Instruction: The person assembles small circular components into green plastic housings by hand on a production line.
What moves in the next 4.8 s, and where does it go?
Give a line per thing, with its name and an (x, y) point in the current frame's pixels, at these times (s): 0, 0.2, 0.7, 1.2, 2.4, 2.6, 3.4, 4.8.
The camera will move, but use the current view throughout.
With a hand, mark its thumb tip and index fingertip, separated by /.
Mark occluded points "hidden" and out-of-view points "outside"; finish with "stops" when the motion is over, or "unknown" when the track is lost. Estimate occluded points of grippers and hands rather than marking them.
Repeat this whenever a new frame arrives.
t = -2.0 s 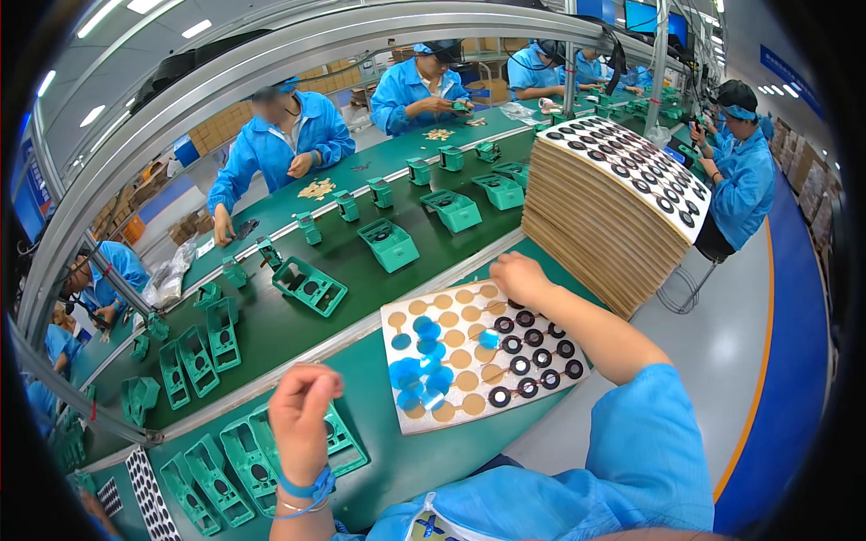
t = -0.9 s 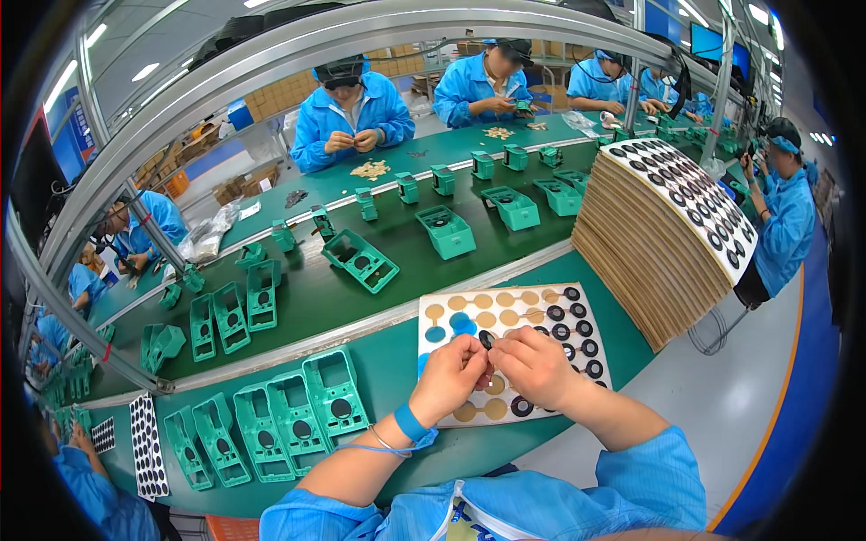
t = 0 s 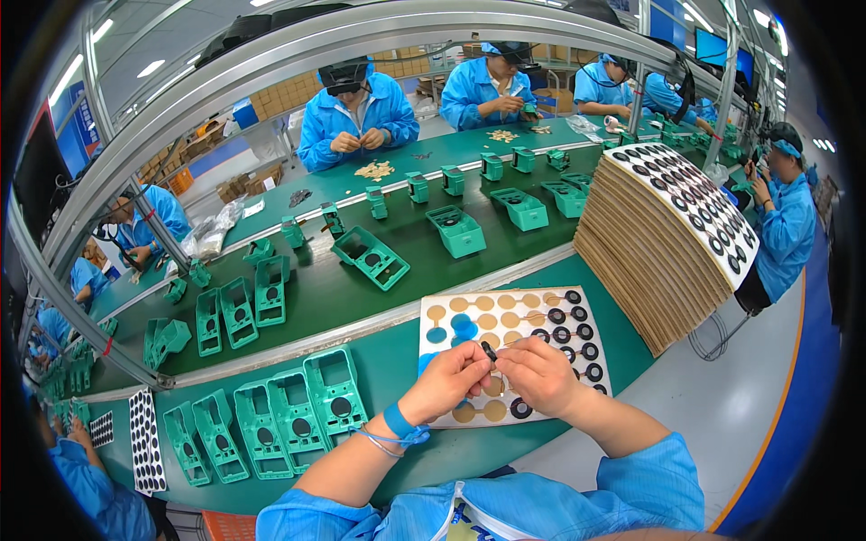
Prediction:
black round speaker with wires: (489, 350) (487, 351) (499, 348) (503, 338) (451, 328) (439, 306) (539, 264) (488, 379)
green plastic housing: (371, 258) (371, 258) (371, 258) (371, 258) (371, 258) (371, 258) (431, 243) (499, 359)
left hand: (488, 363)/(487, 371) (486, 363)/(486, 370) (456, 364)/(455, 363) (450, 346)/(440, 343) (444, 338)/(426, 306) (455, 321)/(435, 291) (421, 254)/(414, 262) (469, 381)/(473, 364)
right hand: (510, 374)/(503, 361) (507, 373)/(501, 362) (520, 342)/(521, 338) (518, 330)/(519, 328) (464, 346)/(440, 321) (465, 327)/(449, 308) (542, 275)/(537, 259) (510, 387)/(488, 367)

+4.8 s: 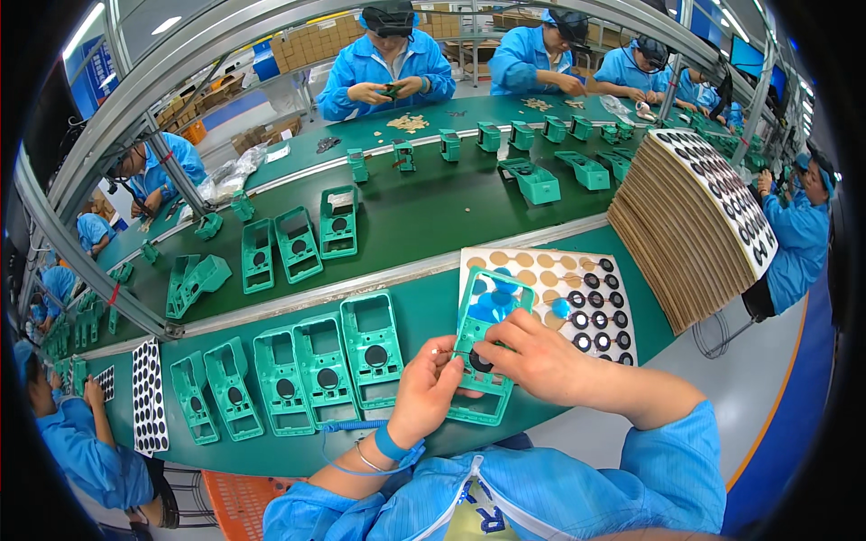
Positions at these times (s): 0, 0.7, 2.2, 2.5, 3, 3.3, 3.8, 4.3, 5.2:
black round speaker with wires: (480, 360) (484, 359) (448, 332) (450, 206) hidden hidden hidden hidden hidden
black round speaker with wires: (591, 280) (591, 280) (591, 280) (591, 280) (591, 280) (565, 290) (517, 307) (507, 325) (504, 346)
green plastic housing: (487, 346) (491, 346) (467, 320) (465, 204) (483, 189) stops
left hand: (460, 360)/(467, 340) (463, 361)/(467, 340) (440, 335)/(435, 309) (368, 276)/(346, 238) (314, 365)/(303, 324) (398, 384)/(397, 349) (510, 329)/(515, 331) (509, 342)/(502, 334) (498, 351)/(495, 350)
right hand: (505, 372)/(482, 346) (510, 375)/(486, 351) (491, 283)/(504, 224) (473, 198)/(477, 192) (552, 217)/(558, 214) (570, 291)/(565, 282) (540, 309)/(539, 306) (526, 342)/(527, 334) (524, 351)/(523, 344)

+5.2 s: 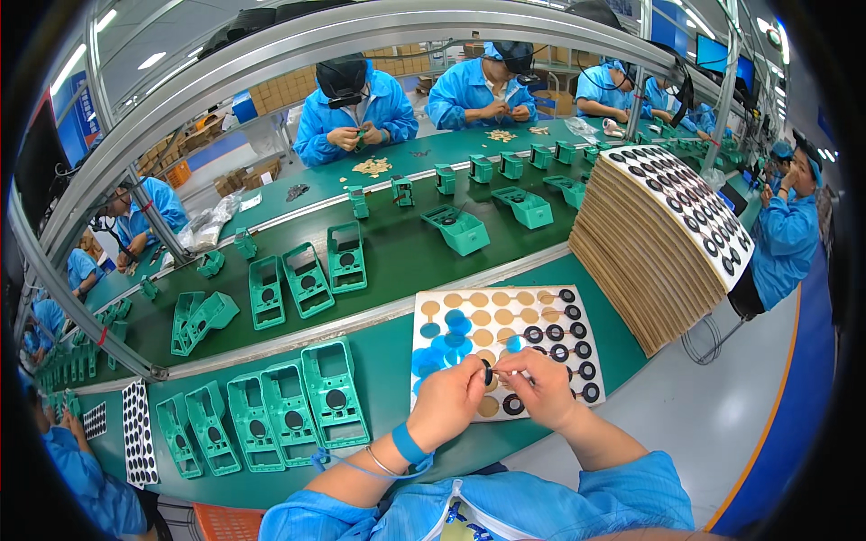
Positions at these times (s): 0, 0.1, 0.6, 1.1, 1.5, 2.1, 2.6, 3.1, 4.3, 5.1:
black round speaker with wires: (486, 372) (488, 372) (507, 352) (473, 325) (478, 286) (468, 287) (413, 361) (415, 391) (411, 399) (403, 405)
green plastic housing: (346, 257) (346, 257) (346, 257) (346, 257) (346, 257) (365, 255) (398, 362) (392, 390) stops
round blue backing film: hidden (486, 374) (445, 354) hidden hidden hidden hidden hidden hidden hidden
left hand: (480, 376)/(477, 376) (475, 374)/(474, 376) (446, 355)/(434, 350) (465, 325)/(461, 307) (393, 255)/(385, 255) (350, 252)/(342, 248) (377, 349)/(382, 336) (376, 394)/(370, 365) (371, 400)/(371, 372) (390, 408)/(391, 392)
right hand: (504, 375)/(503, 368) (509, 370)/(507, 365) (528, 340)/(525, 338) (475, 348)/(472, 317) (471, 304)/(473, 279) (460, 299)/(459, 277) (422, 378)/(410, 352) (427, 415)/(397, 399) (413, 447)/(390, 414) (419, 372)/(434, 305)

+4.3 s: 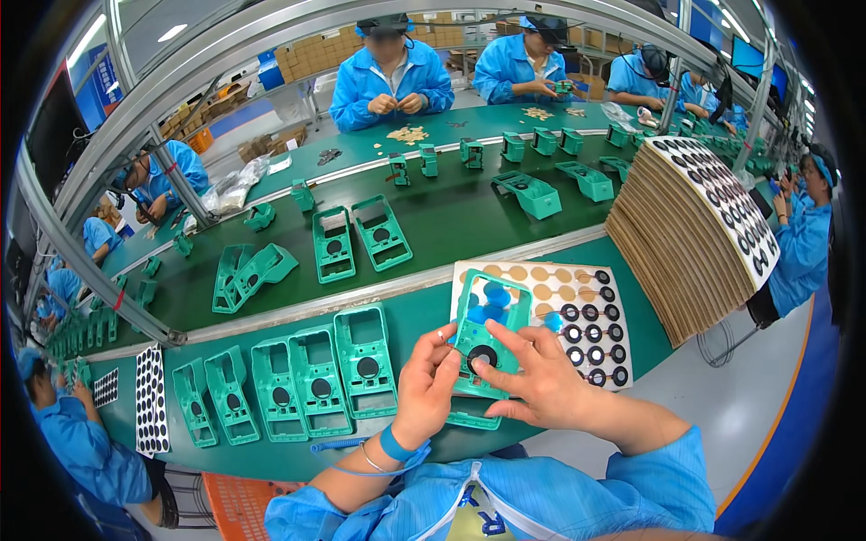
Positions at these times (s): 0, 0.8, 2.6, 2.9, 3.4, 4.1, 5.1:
black round speaker with wires: (602, 277) (602, 277) (565, 278) (523, 332) (515, 330) (506, 349) (494, 348)
green plastic housing: (486, 349) (486, 345) (549, 185) stops
left hand: (456, 355)/(454, 328) (475, 364)/(473, 348) (467, 341)/(467, 327) (517, 331)/(521, 337) (509, 342)/(512, 348) (499, 349)/(495, 355) (488, 359)/(486, 364)
right hand: (495, 405)/(479, 369) (513, 324)/(527, 259) (582, 274)/(581, 271) (543, 330)/(544, 324) (527, 359)/(525, 347) (519, 351)/(519, 342) (511, 365)/(506, 358)

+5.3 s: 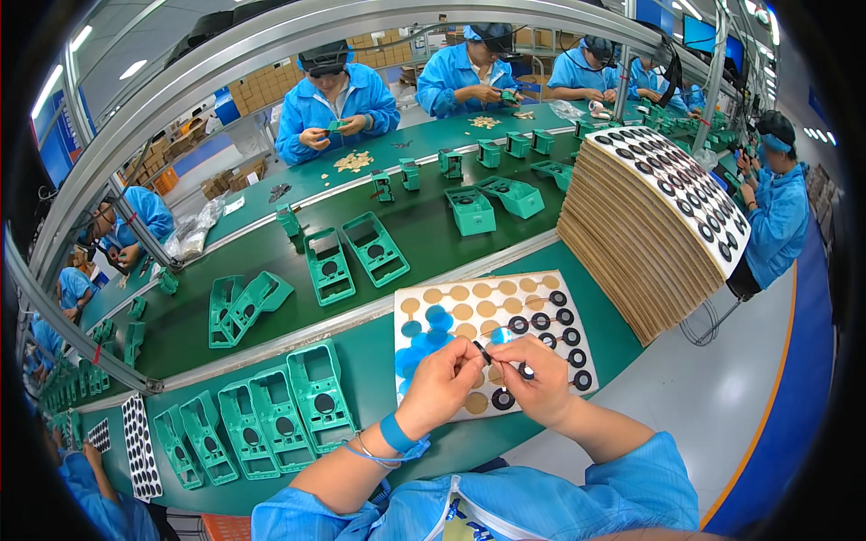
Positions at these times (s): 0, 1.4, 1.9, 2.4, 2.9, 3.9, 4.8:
black round speaker with wires: (483, 353) (484, 346) (475, 337) (505, 300) (503, 297) (423, 400) (433, 405)
green plastic housing: (376, 249) (376, 249) (376, 249) (390, 243) (403, 237) (400, 404) (407, 404)
left hand: (480, 361)/(479, 366) (495, 362)/(475, 314) (477, 347)/(452, 302) (382, 260)/(373, 259) (386, 252)/(385, 246) (398, 408)/(400, 383) (408, 411)/(406, 386)
right hand: (502, 364)/(499, 355) (497, 337)/(501, 328) (483, 362)/(475, 325) (507, 318)/(508, 287) (502, 318)/(504, 286) (441, 416)/(422, 388) (447, 421)/(432, 395)

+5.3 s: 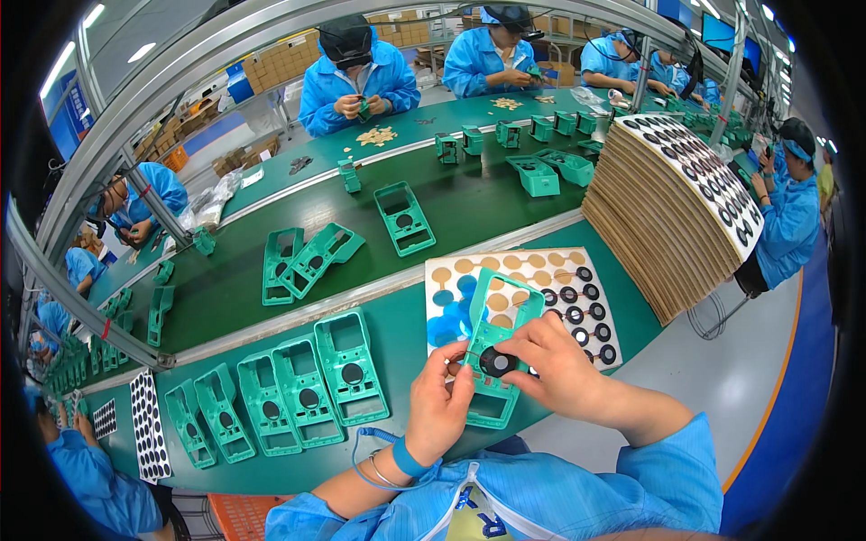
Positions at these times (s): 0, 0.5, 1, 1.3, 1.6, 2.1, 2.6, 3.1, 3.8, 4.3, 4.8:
black round speaker with wires: (495, 361) (499, 362) (493, 364) (495, 365) (484, 354) (477, 364) (502, 179) hidden hidden hidden hidden
black round speaker with wires: (548, 298) (548, 298) (548, 298) (548, 298) (548, 298) (548, 298) (548, 298) (541, 293) (531, 287) (511, 299) (502, 310)
green plastic housing: (499, 348) (505, 345) (507, 344) (524, 341) (516, 341) (501, 361) (513, 179) (523, 180) stops
left hand: (469, 368)/(466, 344) (474, 369)/(472, 347) (474, 374)/(472, 350) (477, 381)/(476, 355) (456, 360)/(458, 333) (478, 362)/(476, 345) (277, 312)/(262, 281) (273, 376)/(270, 356) (521, 297)/(519, 297) (502, 310)/(507, 315) (493, 317)/(495, 324)
right hand: (513, 381)/(502, 350) (510, 382)/(501, 351) (504, 381)/(498, 356) (498, 368)/(495, 321) (486, 364)/(492, 325) (499, 301)/(500, 263) (514, 190)/(526, 198) (535, 298)/(525, 295) (545, 277)/(544, 277) (523, 321)/(520, 311) (517, 324)/(515, 315)

